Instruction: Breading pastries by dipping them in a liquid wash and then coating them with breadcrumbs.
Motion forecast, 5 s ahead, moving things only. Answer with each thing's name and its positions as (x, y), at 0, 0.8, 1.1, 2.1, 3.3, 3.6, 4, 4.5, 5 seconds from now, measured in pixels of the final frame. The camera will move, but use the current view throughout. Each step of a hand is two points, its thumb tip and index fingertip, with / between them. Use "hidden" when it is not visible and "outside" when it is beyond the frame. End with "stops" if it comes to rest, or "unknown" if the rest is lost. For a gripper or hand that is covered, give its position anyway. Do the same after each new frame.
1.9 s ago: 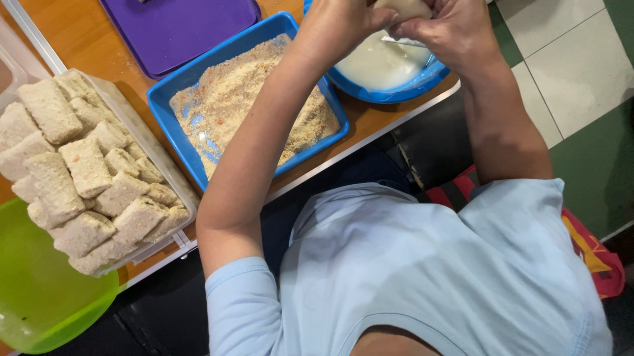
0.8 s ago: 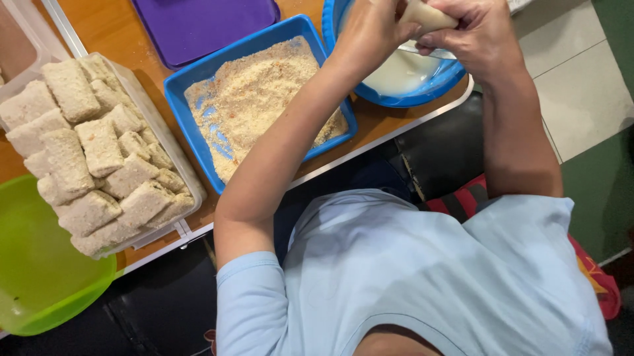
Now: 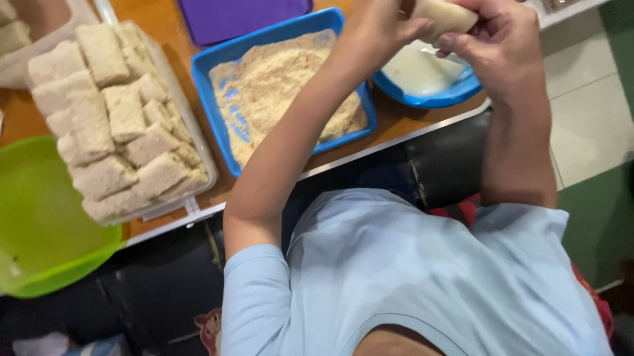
pale rolled pastry: (444, 17) (275, 101) stops
left hand: (427, 24)/(416, 6) (280, 107)/(265, 87) (279, 141)/(254, 117) (269, 99)/(267, 80) (265, 123)/(260, 93) (275, 132)/(264, 104) (299, 158)/(260, 112) (293, 151)/(275, 132) (281, 123)/(271, 94)
right hand: (442, 36)/(443, 3) (306, 96)/(296, 74) (323, 123)/(330, 99) (301, 75)/(287, 67) (300, 105)/(281, 90) (297, 136)/(282, 110) (334, 103)/(333, 81) (329, 133)/(322, 119) (298, 100)/(297, 98)

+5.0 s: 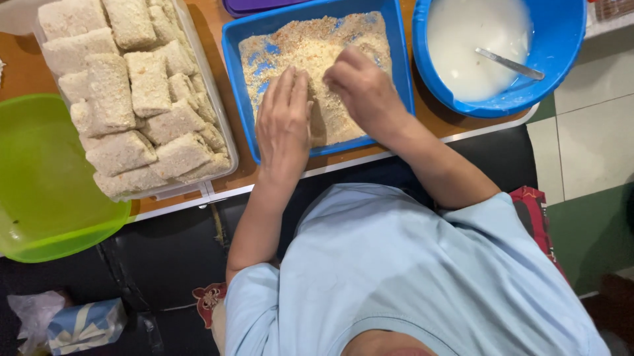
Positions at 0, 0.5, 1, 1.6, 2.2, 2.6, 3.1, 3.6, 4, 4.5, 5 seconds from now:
pale rolled pastry: (319, 76) (319, 76) (319, 76) (319, 76) (319, 76) (312, 67) (302, 56) hidden hidden hidden (310, 67)
left hand: (306, 102)/(302, 68) (310, 125)/(291, 88) (318, 148)/(304, 126) (301, 109)/(297, 76) (294, 94)/(276, 63) (284, 48)/(274, 12) (280, 70)/(288, 32) (308, 119)/(292, 78) (302, 111)/(292, 75) (314, 118)/(304, 78) (320, 142)/(281, 86)
right hand: (330, 79)/(331, 76) (320, 110)/(316, 95) (329, 154)/(322, 129) (331, 91)/(320, 72) (339, 63)/(332, 41) (308, 30)/(311, 15) (316, 51)/(311, 38) (319, 113)/(308, 72) (321, 113)/(312, 78) (332, 98)/(335, 91) (347, 120)/(355, 74)

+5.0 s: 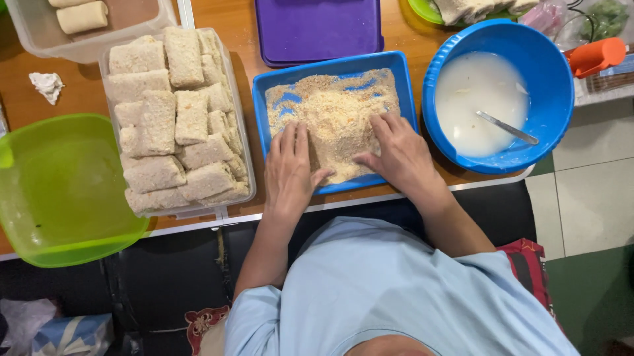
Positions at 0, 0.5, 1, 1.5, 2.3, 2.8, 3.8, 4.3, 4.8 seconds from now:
pale rolled pastry: (335, 116) (335, 116) (335, 116) (335, 116) (328, 98) (334, 109) (329, 107) (325, 109) (319, 92)
left hand: (332, 174)/(301, 122) (312, 157)/(307, 129) (326, 159)/(300, 95) (327, 159)/(293, 98) (321, 128)/(310, 102) (322, 167)/(301, 117) (326, 140)/(312, 94) (319, 122)/(287, 84) (304, 108)/(296, 75)
right hand: (358, 156)/(369, 117) (368, 134)/(371, 131) (338, 148)/(325, 96) (358, 129)/(358, 77) (340, 114)/(342, 102) (360, 158)/(375, 128) (337, 124)/(336, 91) (336, 99)/(343, 70) (320, 98)/(318, 86)

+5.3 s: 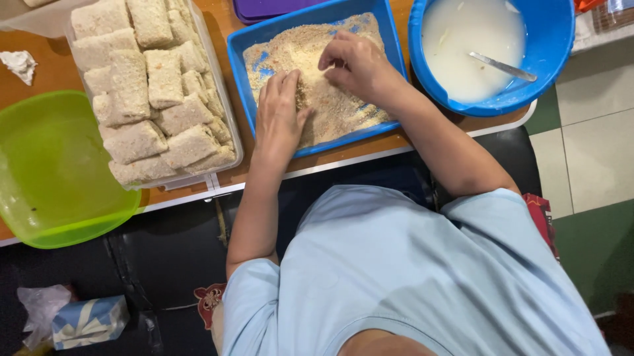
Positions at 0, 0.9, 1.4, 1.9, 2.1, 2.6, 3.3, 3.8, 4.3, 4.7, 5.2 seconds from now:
pale rolled pastry: (322, 71) (331, 60) (331, 60) (331, 60) (331, 60) (320, 60) (334, 90) (333, 102) (330, 98) (329, 92) (333, 77)
left hand: (311, 112)/(295, 70) (315, 127)/(292, 74) (307, 109)/(303, 86) (314, 110)/(291, 68) (315, 122)/(300, 83) (294, 94)/(294, 60) (323, 116)/(308, 78) (323, 120)/(310, 79) (326, 113)/(319, 79) (324, 108)/(317, 75) (328, 96)/(312, 58)
right hand: (327, 75)/(326, 68) (355, 67)/(355, 52) (323, 107)/(318, 90) (360, 69)/(360, 63) (331, 130)/(329, 104) (327, 63)/(329, 36) (334, 104)/(342, 70) (334, 118)/(333, 87) (332, 113)/(329, 87) (332, 109)/(330, 83) (334, 92)/(331, 64)

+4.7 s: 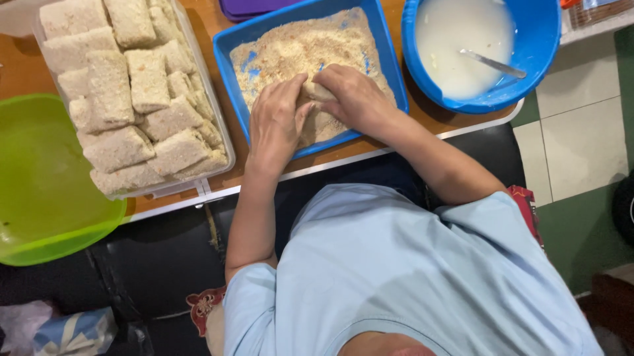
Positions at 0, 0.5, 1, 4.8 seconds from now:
pale rolled pastry: (316, 91) (320, 75) (311, 90) hidden
left hand: (311, 107)/(303, 73) (315, 94)/(298, 56) (309, 98)/(298, 66) (306, 113)/(288, 75)
right hand: (320, 107)/(317, 82) (322, 91)/(318, 62) (310, 106)/(307, 75) (362, 12)/(362, 13)

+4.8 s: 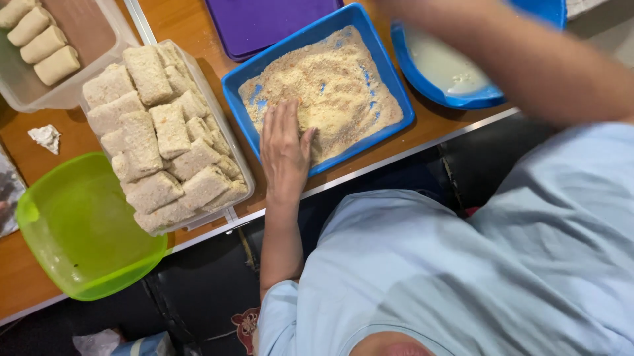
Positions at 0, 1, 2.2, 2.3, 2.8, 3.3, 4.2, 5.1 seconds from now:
left hand: (316, 131)/(294, 100) (291, 133)/(293, 102) (338, 141)/(339, 131) (337, 141)/(337, 133) (340, 140)/(342, 126) (345, 142)/(344, 132) (329, 129)/(331, 129) (314, 123)/(318, 104)
right hand: (356, 27)/(358, 27) (306, 159)/(284, 119) (333, 136)/(316, 123) (332, 137)/(314, 122) (333, 133)/(317, 114) (327, 140)/(314, 116) (325, 134)/(315, 117) (354, 113)/(315, 98)

